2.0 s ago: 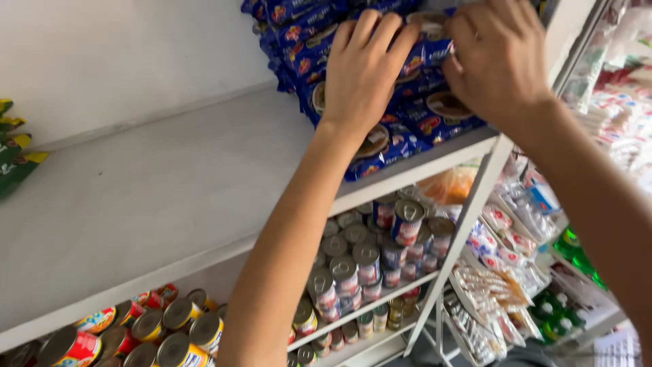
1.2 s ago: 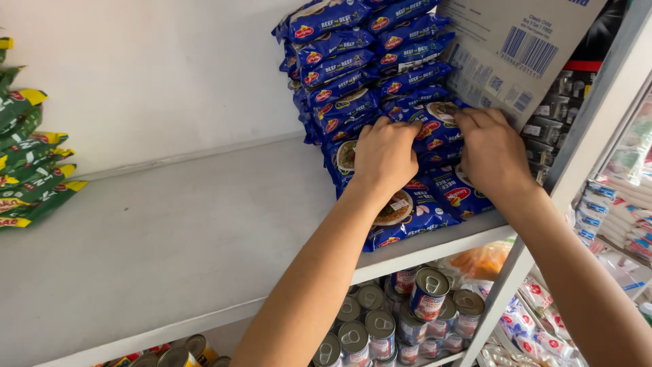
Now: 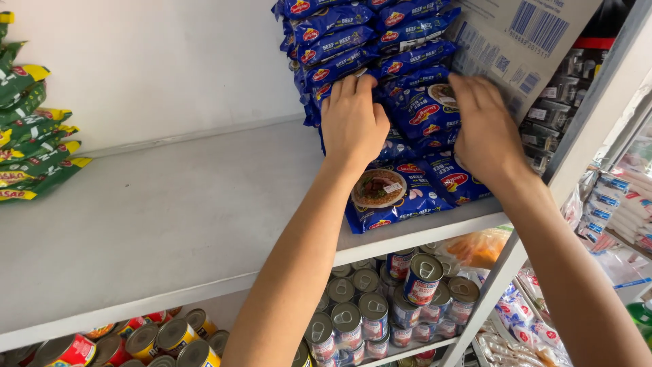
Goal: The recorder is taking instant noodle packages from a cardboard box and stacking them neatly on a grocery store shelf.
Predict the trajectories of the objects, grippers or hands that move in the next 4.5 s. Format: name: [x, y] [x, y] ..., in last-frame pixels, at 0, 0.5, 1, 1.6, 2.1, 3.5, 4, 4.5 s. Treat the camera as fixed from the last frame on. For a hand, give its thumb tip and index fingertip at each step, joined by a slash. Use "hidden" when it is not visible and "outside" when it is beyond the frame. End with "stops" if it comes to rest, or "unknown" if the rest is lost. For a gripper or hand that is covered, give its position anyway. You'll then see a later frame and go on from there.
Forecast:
blue instant noodle packet: [432, 103] [446, 108] [433, 104] stops
left hand: [374, 104]/[374, 83] [377, 152]/[369, 147] [305, 201]/[285, 155] [332, 110]/[280, 66] [343, 25]/[276, 8] [305, 0]/[279, 9] [297, 1]/[278, 20] outside/[300, 1]
right hand: [470, 125]/[453, 77] [497, 112]/[479, 93] [433, 169]/[415, 144] [428, 135]/[445, 50] [400, 70]/outside [386, 70]/outside [382, 60]/outside [386, 58]/outside

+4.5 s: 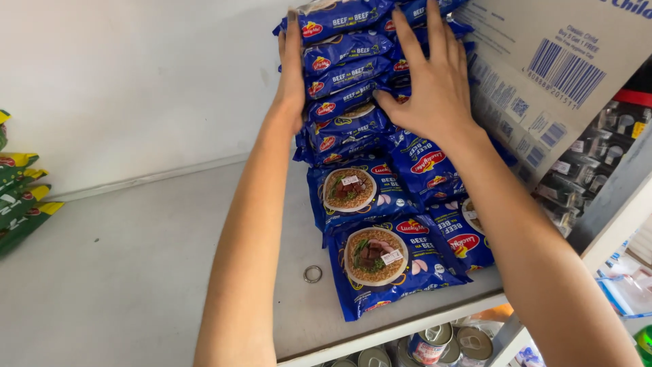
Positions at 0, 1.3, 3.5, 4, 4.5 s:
left hand: [286, 19]/[279, 26] [288, 47]/[317, 49] [268, 185]/[253, 175] outside outside
right hand: [381, 97]/[398, 12] [363, 116]/[373, 35] [391, 168]/[399, 139] outside outside

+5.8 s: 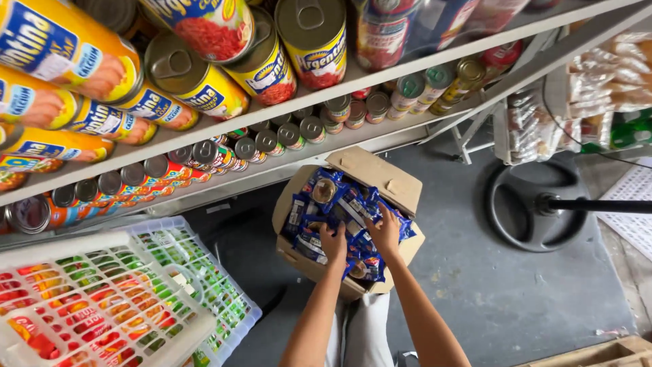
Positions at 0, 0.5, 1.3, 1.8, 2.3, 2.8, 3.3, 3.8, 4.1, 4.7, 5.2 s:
blue instant noodle packet: [357, 211] [366, 219] outside outside outside outside outside outside outside hidden hidden
left hand: [342, 220]/[326, 218] [342, 219]/[332, 222] [383, 344]/[418, 311] outside/[369, 365] outside outside outside outside outside/[363, 339] unknown
right hand: [366, 217]/[379, 200] [378, 234]/[385, 221] outside outside outside outside outside outside outside unknown

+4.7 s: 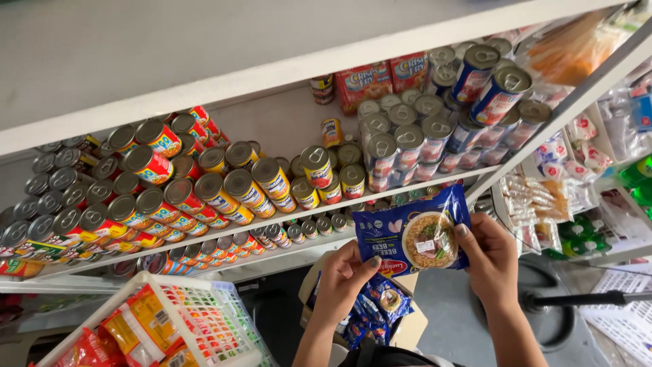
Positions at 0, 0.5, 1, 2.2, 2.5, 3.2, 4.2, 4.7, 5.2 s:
blue instant noodle packet: [413, 238] [454, 227] [457, 229] [560, 167] outside outside outside outside outside
left hand: [378, 259]/[373, 266] [424, 249]/[405, 262] [422, 240]/[412, 227] [493, 207]/[481, 211] outside/[558, 26] outside outside outside outside
right hand: [460, 227]/[456, 229] [484, 230]/[477, 211] [485, 230]/[475, 213] [554, 213]/[600, 163] outside outside outside outside outside

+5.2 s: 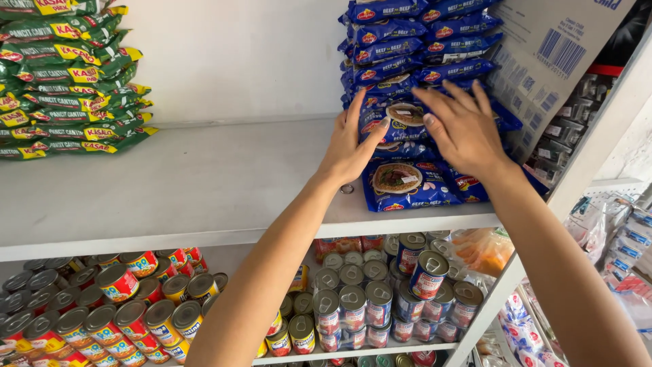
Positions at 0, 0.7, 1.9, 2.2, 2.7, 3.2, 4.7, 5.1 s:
blue instant noodle packet: [399, 119] [399, 116] [398, 114] [399, 118] [403, 119] [387, 116] [383, 119] [381, 119]
left hand: [386, 123]/[358, 92] [383, 127]/[367, 99] [384, 149]/[390, 108] [388, 158]/[393, 100] [398, 159]/[408, 110] [437, 148]/[454, 107] [436, 135]/[445, 115] [440, 139]/[446, 113]
right hand: [425, 120]/[414, 95] [445, 105]/[445, 108] [458, 111]/[457, 100] [491, 98]/[485, 87] [477, 145]/[481, 127] [465, 147]/[467, 143] [458, 156]/[463, 160] [465, 157]/[468, 161]

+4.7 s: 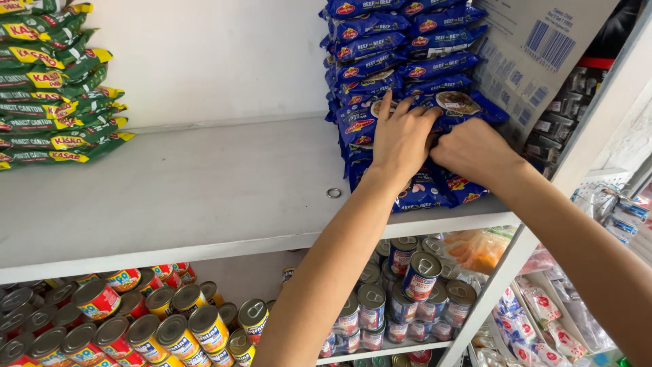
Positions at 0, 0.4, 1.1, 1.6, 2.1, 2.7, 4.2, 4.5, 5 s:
blue instant noodle packet: [373, 116] [371, 116] [378, 111] [391, 113] stops
left hand: [429, 131]/[437, 109] [433, 135]/[438, 107] [412, 87]/[391, 78] [361, 106]/[344, 123] [355, 103]/[344, 127] [360, 101]/[335, 115] [399, 155]/[411, 110] [399, 156]/[411, 110] [404, 155]/[409, 108]
right hand: [453, 152]/[458, 156] [460, 152]/[463, 157] [418, 154]/[418, 149] [413, 155]/[415, 159] [411, 159]/[409, 161] [408, 154]/[401, 145] [453, 130]/[447, 98] [464, 124]/[440, 100] [461, 138]/[457, 107]

